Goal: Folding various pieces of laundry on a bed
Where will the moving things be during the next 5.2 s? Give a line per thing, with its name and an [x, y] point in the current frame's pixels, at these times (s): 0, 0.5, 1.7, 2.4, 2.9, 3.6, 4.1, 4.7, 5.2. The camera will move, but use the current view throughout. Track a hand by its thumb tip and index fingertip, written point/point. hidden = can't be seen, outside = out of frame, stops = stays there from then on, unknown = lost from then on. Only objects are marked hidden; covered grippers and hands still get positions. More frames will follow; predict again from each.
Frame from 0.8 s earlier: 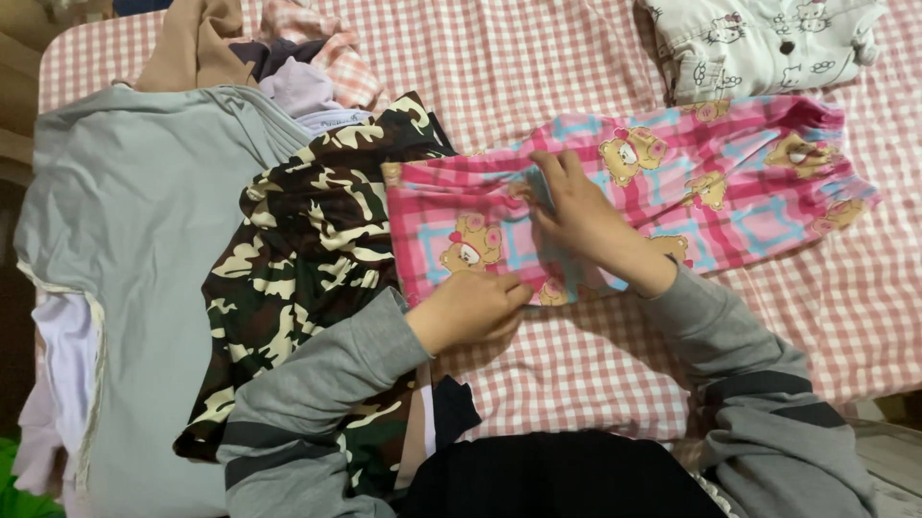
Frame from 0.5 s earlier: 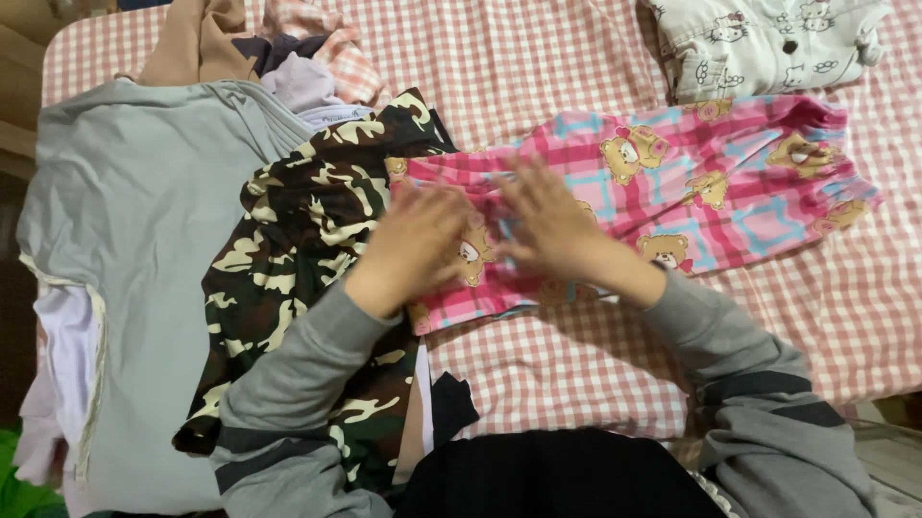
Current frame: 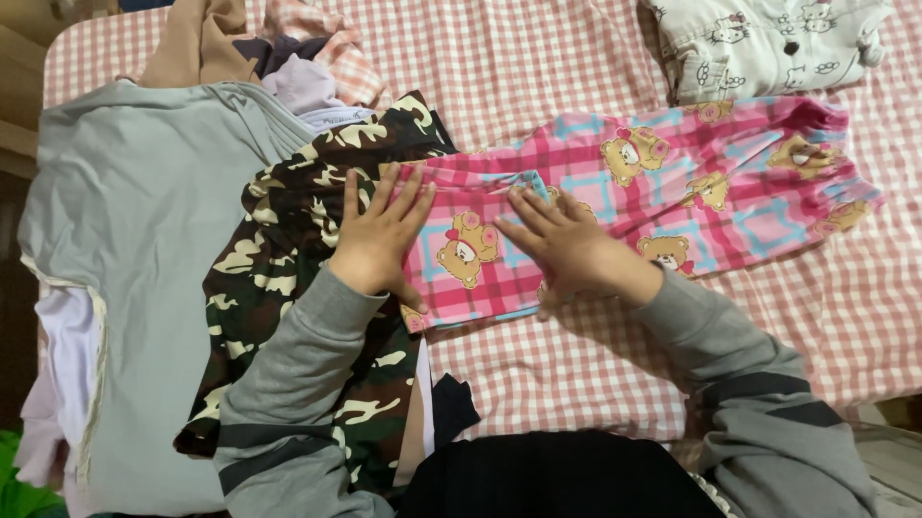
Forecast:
pink plaid teddy bear pants: [627, 209] [621, 205] [629, 213] [531, 220] [568, 225] [586, 218] [600, 218] stops
left hand: [431, 316]/[432, 191] [473, 309]/[441, 213] [443, 261]/[443, 237] [344, 231]/[324, 137] [458, 233]/[463, 160] [617, 239]/[623, 183] [518, 256]/[507, 194] [518, 289]/[481, 180] [462, 171]/[474, 156]
right hand: [535, 322]/[494, 220] [469, 257]/[453, 203] [499, 247]/[487, 193] [551, 208]/[537, 150] [561, 201]/[554, 154] [628, 148]/[626, 102] [532, 208]/[528, 156] [537, 193]/[548, 137] [469, 267]/[458, 251]

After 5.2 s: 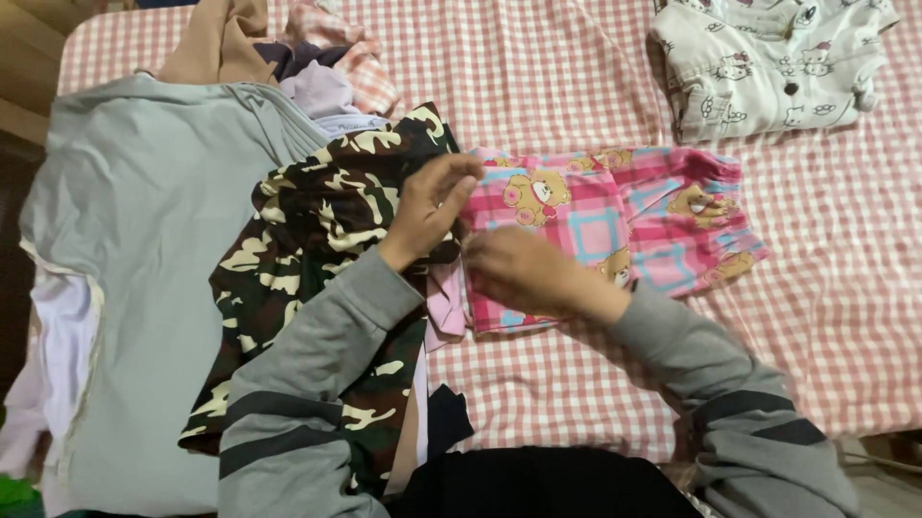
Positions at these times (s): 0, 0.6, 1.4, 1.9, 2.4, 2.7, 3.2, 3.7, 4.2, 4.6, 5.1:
pink plaid teddy bear pants: [605, 235] [606, 238] [575, 256] [515, 231] [585, 236] [578, 237] [565, 233] [568, 239] [568, 239] [562, 240] [568, 204]
left hand: [477, 186]/[490, 172] [471, 227]/[500, 209] [483, 235]/[506, 230] [477, 229]/[482, 209] [638, 223]/[644, 204] [565, 255]/[571, 177] [538, 314]/[542, 254] [514, 311]/[526, 267] [509, 258]/[515, 215] [504, 267]/[517, 231] [528, 209]/[541, 153]
right hand: [477, 279]/[466, 263] [525, 392]/[463, 352] [589, 251]/[576, 221] [590, 212]/[571, 181] [680, 177]/[667, 133] [622, 185]/[611, 154] [520, 216]/[505, 181] [573, 177]/[596, 141] [594, 220]/[619, 168] [583, 228]/[599, 165] [590, 193]/[593, 142]

